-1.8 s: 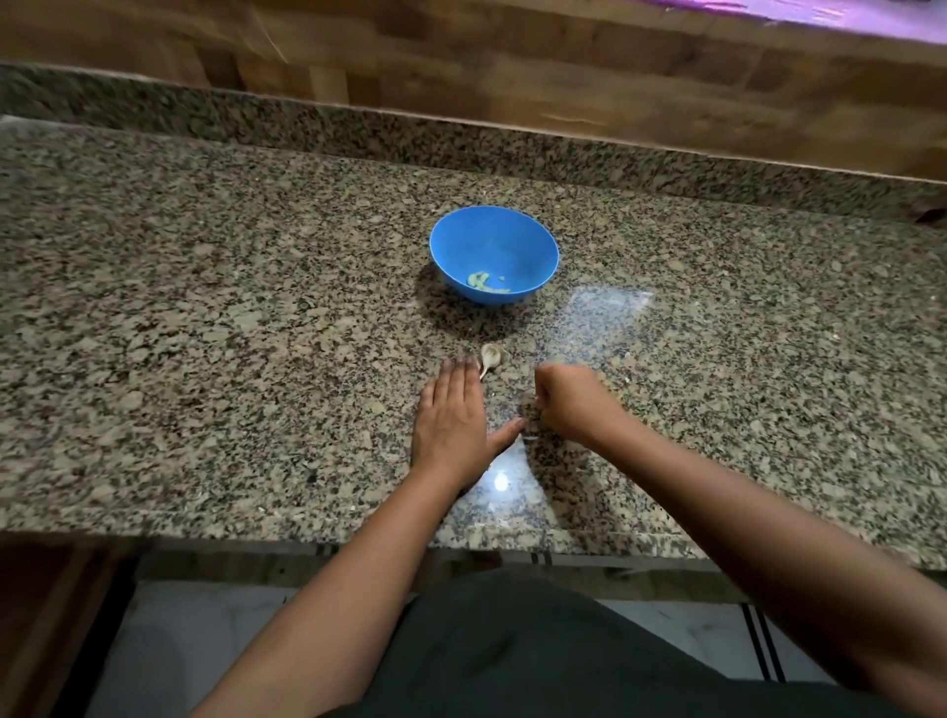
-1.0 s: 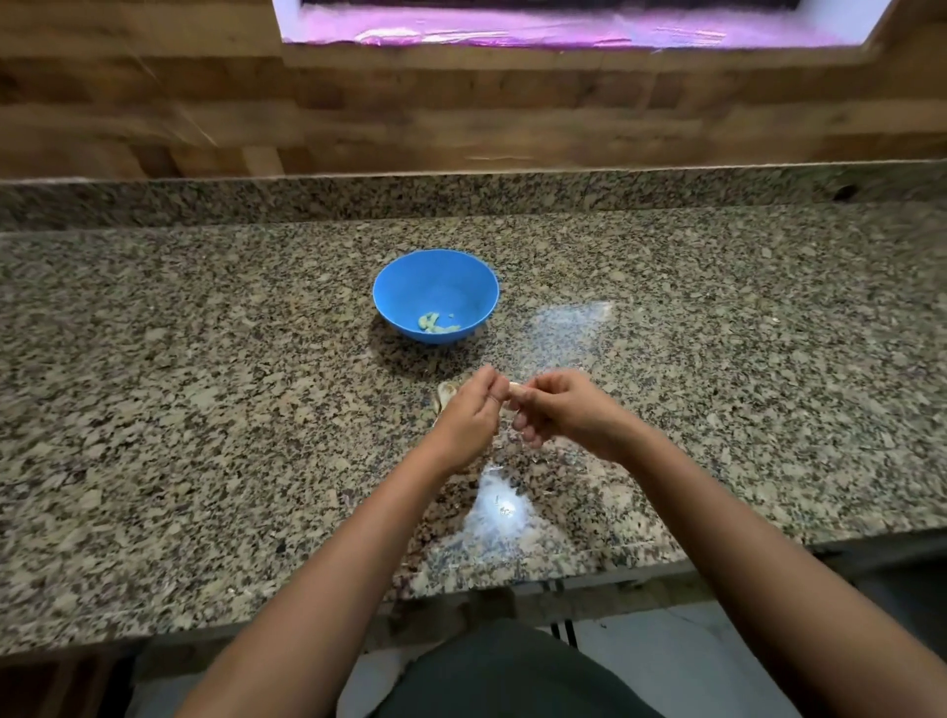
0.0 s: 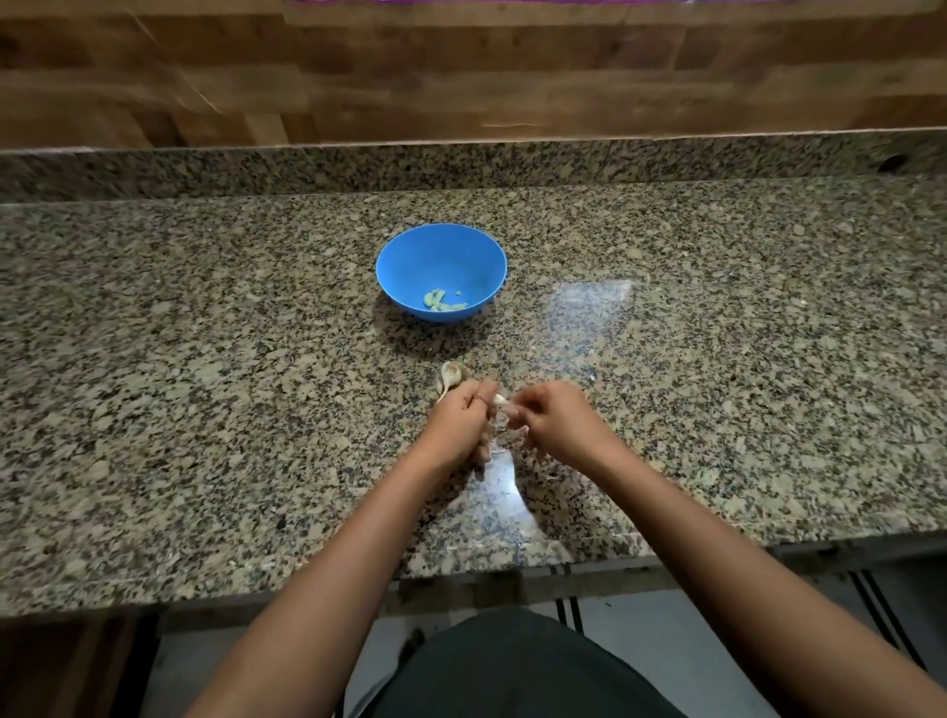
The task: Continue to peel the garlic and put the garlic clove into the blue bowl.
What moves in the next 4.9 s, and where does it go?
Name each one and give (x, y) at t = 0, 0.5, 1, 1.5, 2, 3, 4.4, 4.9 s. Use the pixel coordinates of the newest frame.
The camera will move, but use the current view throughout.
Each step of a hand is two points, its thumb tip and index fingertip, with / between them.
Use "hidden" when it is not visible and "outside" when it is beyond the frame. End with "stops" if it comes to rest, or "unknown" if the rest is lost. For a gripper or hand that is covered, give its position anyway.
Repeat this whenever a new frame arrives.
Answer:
small garlic clove: (500, 400) (514, 408) (521, 404) (524, 402) (523, 412) (517, 391) (540, 377) (546, 377)
left hand: (496, 384)/(501, 409) (512, 385)/(515, 413) (518, 404)/(515, 411) (520, 400)/(519, 396) (518, 404)/(517, 405) (512, 386)/(516, 392) (536, 376)/(539, 381) (528, 395)/(527, 388)
right hand: (518, 410)/(506, 419) (507, 412)/(502, 400) (528, 410)/(524, 415) (530, 410)/(524, 407) (525, 416)/(518, 414) (529, 400)/(523, 396) (544, 389)/(535, 371) (549, 382)/(544, 374)

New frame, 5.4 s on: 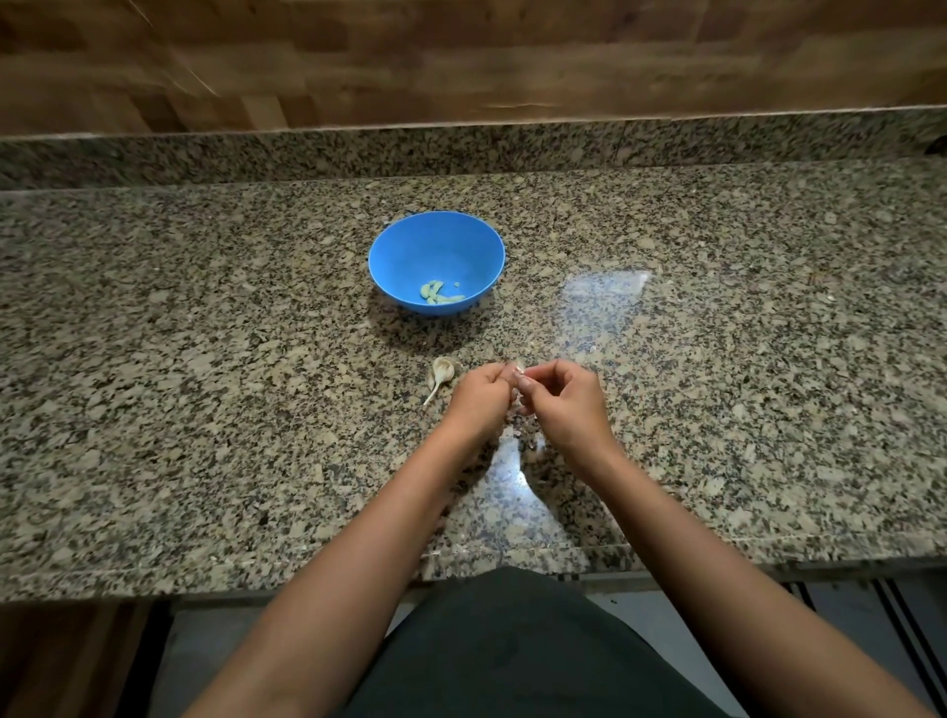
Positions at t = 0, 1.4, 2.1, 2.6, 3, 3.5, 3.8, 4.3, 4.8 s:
left hand: (513, 364)/(528, 382) (521, 379)/(524, 380) (515, 388)/(514, 374) (517, 382)/(525, 387) (503, 375)/(509, 375) (527, 378)/(523, 374) (524, 373)/(523, 375) (524, 374)/(521, 373) (518, 363)/(515, 369)

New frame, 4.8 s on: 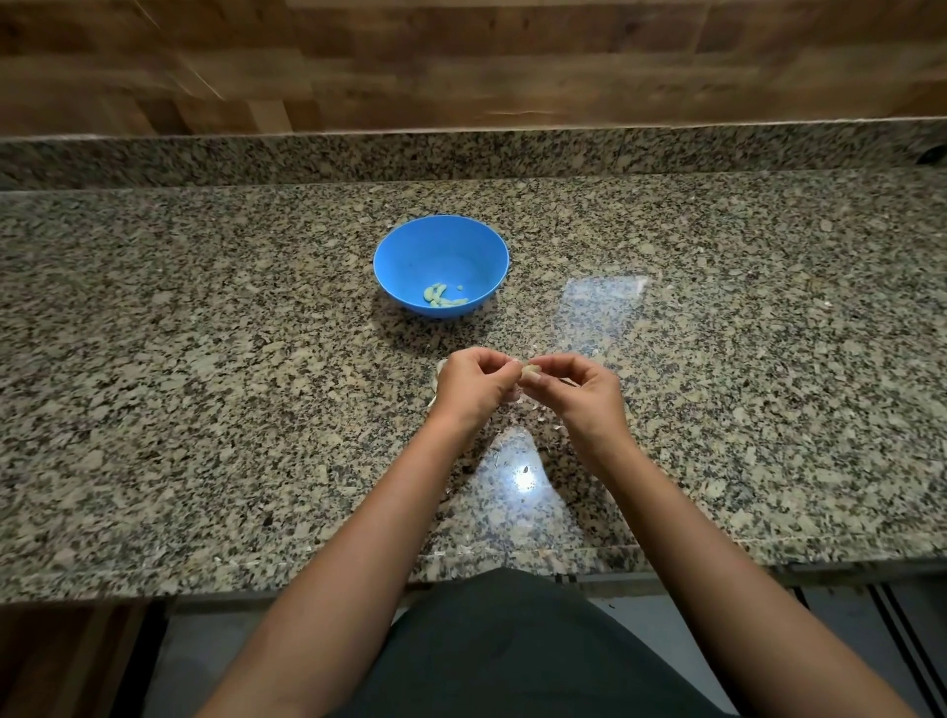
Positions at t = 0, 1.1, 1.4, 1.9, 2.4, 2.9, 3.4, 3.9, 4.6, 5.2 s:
small garlic clove: (530, 372) (534, 357) (532, 364) (546, 362) (536, 355) (539, 349) (530, 351) (534, 350) (545, 357) (535, 356)
left hand: (522, 366)/(519, 371) (531, 362)/(531, 359) (529, 361)/(530, 366) (539, 367)/(534, 364) (540, 358)/(541, 355) (541, 359)/(540, 353) (531, 353)/(526, 356) (540, 347)/(529, 354) (547, 361)/(534, 355) (530, 352)/(522, 346)
right hand: (526, 379)/(531, 368) (535, 367)/(531, 355) (534, 373)/(534, 363) (549, 369)/(542, 355) (541, 360)/(539, 352) (539, 359)/(536, 344) (532, 360)/(532, 350) (537, 356)/(534, 347) (545, 358)/(552, 341) (539, 361)/(548, 345)

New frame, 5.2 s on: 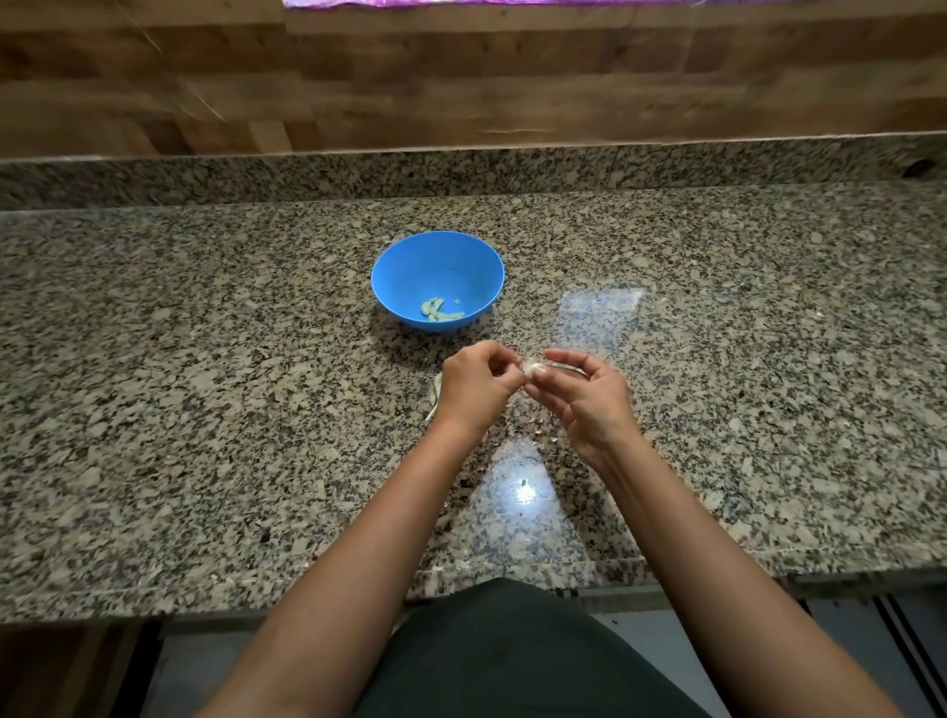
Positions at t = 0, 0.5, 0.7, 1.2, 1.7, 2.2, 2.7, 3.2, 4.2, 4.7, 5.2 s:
small garlic clove: (531, 369) (534, 383) (532, 385) (529, 376) (531, 378) (535, 375) (531, 375) (537, 360) (547, 342) (542, 346) (555, 339)
left hand: (526, 365)/(518, 359) (529, 385)/(530, 366) (523, 386)/(528, 378) (526, 377)/(517, 368) (526, 382)/(515, 374) (528, 374)/(527, 367) (527, 371)/(522, 372) (534, 362)/(518, 350) (544, 338)/(530, 326) (534, 344)/(517, 336) (531, 353)/(525, 343)
right hand: (535, 373)/(544, 358) (536, 389)/(539, 368) (537, 393)/(537, 373) (531, 384)/(528, 374) (532, 383)/(528, 373) (538, 380)/(541, 363) (530, 375)/(547, 355) (535, 369)/(558, 340) (552, 346)/(570, 304) (548, 348)/(571, 316) (559, 343)/(577, 307)

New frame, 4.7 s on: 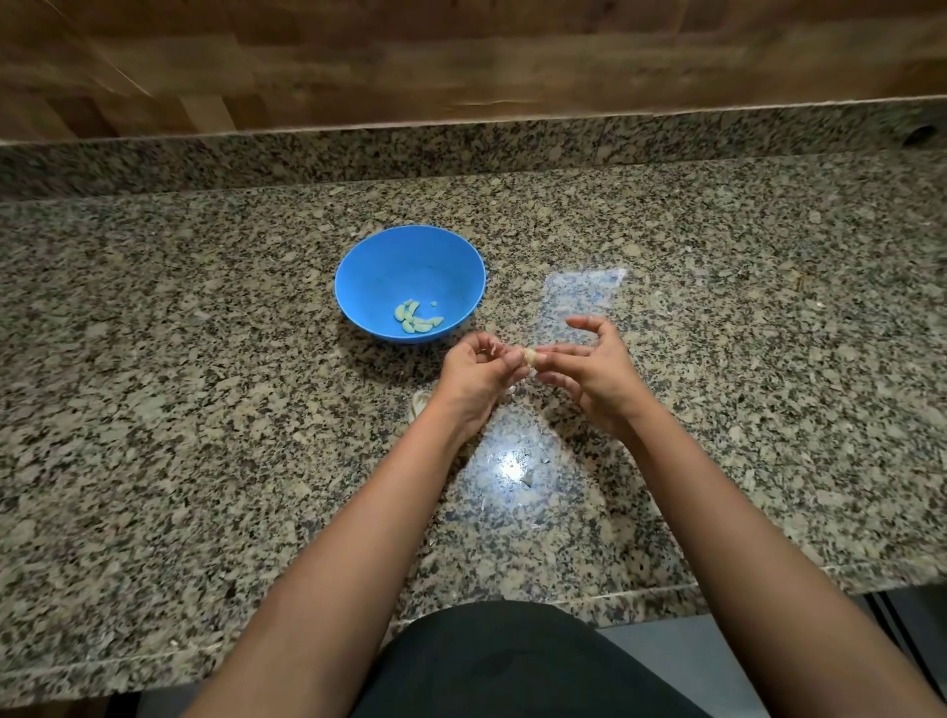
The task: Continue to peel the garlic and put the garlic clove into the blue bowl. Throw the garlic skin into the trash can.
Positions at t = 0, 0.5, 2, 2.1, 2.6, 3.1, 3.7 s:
garlic skin scraps: hidden hidden (527, 478) (529, 479) (599, 455) (566, 451) (301, 613)
left hand: (521, 356)/(502, 348) (518, 363)/(511, 351) (479, 461)/(485, 444) (480, 466)/(488, 453) (566, 457)/(511, 392) (497, 493)/(506, 460) (251, 643)/(241, 632)
right hand: (537, 361)/(561, 322) (548, 350)/(567, 310) (541, 497)/(527, 478) (541, 479)/(528, 463) (608, 460)/(598, 449) (574, 461)/(566, 451) (310, 629)/(294, 614)

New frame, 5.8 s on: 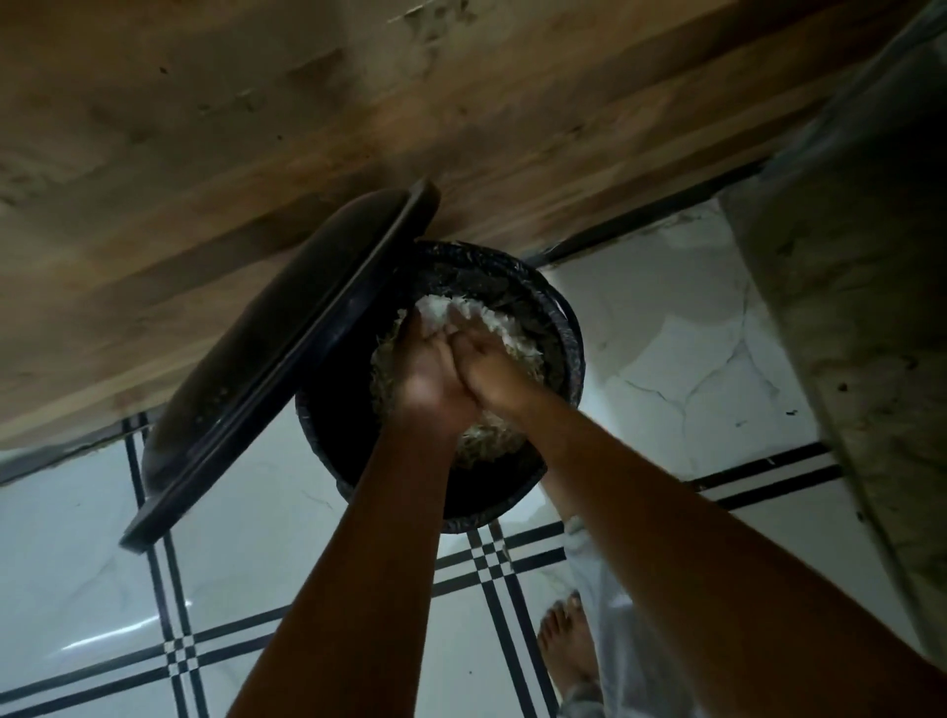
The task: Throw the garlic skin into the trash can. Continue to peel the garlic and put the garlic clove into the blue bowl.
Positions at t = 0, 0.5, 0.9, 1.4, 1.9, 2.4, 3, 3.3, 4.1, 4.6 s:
left hand: (416, 319)/(448, 330) (445, 344)/(472, 337) (539, 350)/(558, 336) unknown
right hand: (449, 328)/(446, 308) (446, 349)/(436, 329) (658, 362)/(654, 338) unknown

